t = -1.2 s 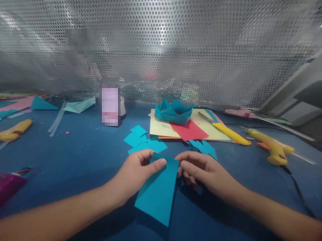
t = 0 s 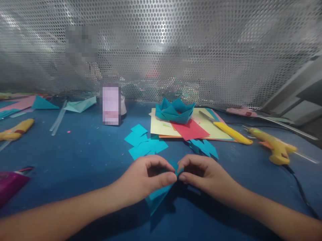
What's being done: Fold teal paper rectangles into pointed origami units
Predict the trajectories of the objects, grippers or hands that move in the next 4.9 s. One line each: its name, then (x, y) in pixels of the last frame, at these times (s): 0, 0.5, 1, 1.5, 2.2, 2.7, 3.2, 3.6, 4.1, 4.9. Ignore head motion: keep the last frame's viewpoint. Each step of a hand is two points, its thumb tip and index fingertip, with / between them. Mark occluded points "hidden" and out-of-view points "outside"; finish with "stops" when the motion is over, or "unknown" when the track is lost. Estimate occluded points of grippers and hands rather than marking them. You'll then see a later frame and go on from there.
teal paper rectangle: (161, 193) (164, 191) (164, 192) (165, 193) (167, 189) (172, 187) (163, 186) (162, 185) (161, 182) (159, 182)
left hand: (177, 177)/(172, 174) (176, 180)/(168, 162) (177, 179)/(167, 166) (177, 179)/(167, 169) (173, 176)/(169, 174) (177, 173)/(167, 169) (166, 171)/(167, 171) (164, 172)/(166, 173) (157, 183)/(163, 181) (152, 191)/(164, 181)
right hand: (176, 178)/(180, 175) (176, 174)/(176, 166) (177, 172)/(187, 177) (176, 171)/(187, 178) (177, 169)/(183, 175) (177, 179)/(185, 192) (180, 189)/(170, 184) (177, 190)/(165, 185) (176, 188)/(164, 185) (171, 201)/(158, 190)

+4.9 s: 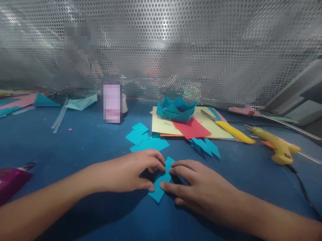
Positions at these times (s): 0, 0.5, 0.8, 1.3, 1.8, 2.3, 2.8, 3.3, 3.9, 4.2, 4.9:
teal paper rectangle: (161, 180) (162, 180) (163, 180) (164, 180) (163, 182) (164, 182) (165, 181) (166, 183) (181, 184) (178, 177) (174, 170)
left hand: (155, 189)/(167, 179) (157, 199)/(171, 178) (157, 199)/(170, 174) (161, 195)/(170, 176) (155, 188)/(170, 178) (156, 192)/(169, 178) (156, 192)/(165, 176) (170, 214)/(166, 164) (169, 180)/(175, 169) (181, 215)/(174, 196) (170, 187)/(167, 185)
right hand: (174, 199)/(160, 188) (174, 205)/(161, 189) (175, 204)/(161, 188) (175, 208)/(161, 188) (176, 218)/(159, 193) (178, 193)/(172, 183) (183, 171)/(177, 167) (176, 183)/(166, 171) (186, 169)/(178, 173) (186, 170)/(180, 172) (178, 190)/(178, 192)

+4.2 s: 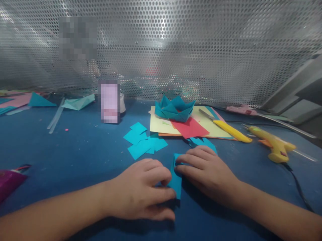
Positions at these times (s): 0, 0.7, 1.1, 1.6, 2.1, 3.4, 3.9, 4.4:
teal paper rectangle: (176, 177) (172, 170) (168, 171) (168, 171) (168, 170) (172, 171) (174, 172) (173, 177)
left hand: (178, 217)/(171, 197) (167, 187)/(164, 185) (162, 183)/(164, 184) (166, 192)/(163, 184) (164, 191)/(163, 183) (167, 189)/(164, 186) (167, 190)/(167, 185) (165, 190)/(171, 193)
right hand: (184, 170)/(177, 172) (175, 191)/(175, 192) (171, 185)/(177, 186) (171, 186)/(177, 187) (175, 188)/(168, 190) (176, 194)/(180, 200) (183, 184)/(190, 193) (177, 176)/(165, 160)

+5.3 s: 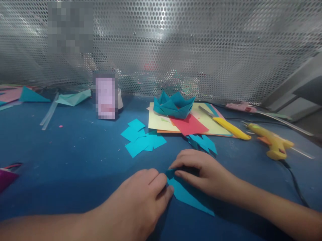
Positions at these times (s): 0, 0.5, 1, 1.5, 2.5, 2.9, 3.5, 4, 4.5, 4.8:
left hand: (156, 207)/(166, 194) (153, 206)/(169, 184) (147, 211)/(172, 183) (149, 207)/(171, 187) (151, 208)/(169, 184) (154, 200)/(161, 178) (149, 204)/(168, 187) (150, 196)/(168, 184) (157, 199)/(170, 187) (156, 195)/(169, 185)
right hand: (177, 171)/(170, 173) (177, 170)/(179, 174) (177, 170)/(178, 175) (176, 170)/(178, 175) (177, 175)/(179, 176) (178, 176)/(179, 176) (176, 170)/(171, 171) (181, 172)/(171, 175) (182, 173)/(172, 175) (183, 174)/(172, 177)

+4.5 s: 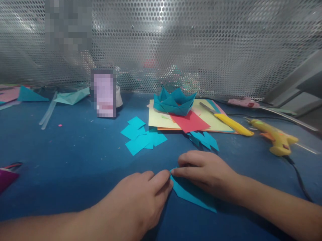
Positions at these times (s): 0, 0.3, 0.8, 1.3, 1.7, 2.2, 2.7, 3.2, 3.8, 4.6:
teal paper rectangle: (188, 190) (186, 189) (183, 190) (186, 191) (186, 192) (182, 191) (180, 192) stops
left hand: (158, 198)/(171, 185) (157, 194)/(170, 184) (152, 197)/(170, 185) (153, 197)/(168, 188) (154, 198)/(167, 190) (154, 196)/(166, 188) (156, 198)/(168, 189) (156, 199)/(168, 188) (155, 196)/(165, 189) (156, 199)/(167, 193)
right hand: (183, 171)/(173, 174) (185, 173)/(173, 175) (188, 174)/(175, 175) (180, 170)/(172, 164) (178, 174)/(177, 172) (181, 178)/(173, 179) (188, 183)/(172, 179) (188, 183)/(173, 179) (187, 186)/(177, 183) (187, 191)/(184, 191)

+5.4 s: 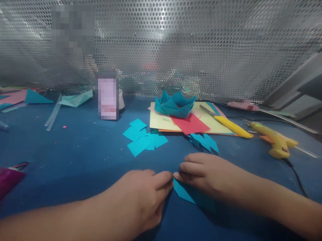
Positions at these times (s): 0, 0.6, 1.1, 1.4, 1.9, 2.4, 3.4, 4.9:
teal paper rectangle: (187, 191) (185, 188) (180, 185) (188, 187) (186, 174) (179, 168) (177, 167) (177, 165)
left hand: (161, 195)/(170, 192) (162, 197)/(171, 191) (163, 191)/(174, 188) (162, 190)/(174, 186) (167, 184)/(178, 180) (162, 172)/(177, 180) (159, 176)/(172, 187) (159, 183)/(176, 188)
right hand: (184, 181)/(181, 180) (190, 185)/(186, 187) (187, 183)/(184, 181) (193, 169)/(190, 174) (189, 158)/(187, 164) (181, 188)/(177, 183) (181, 172)/(184, 179) (179, 171)/(183, 174)

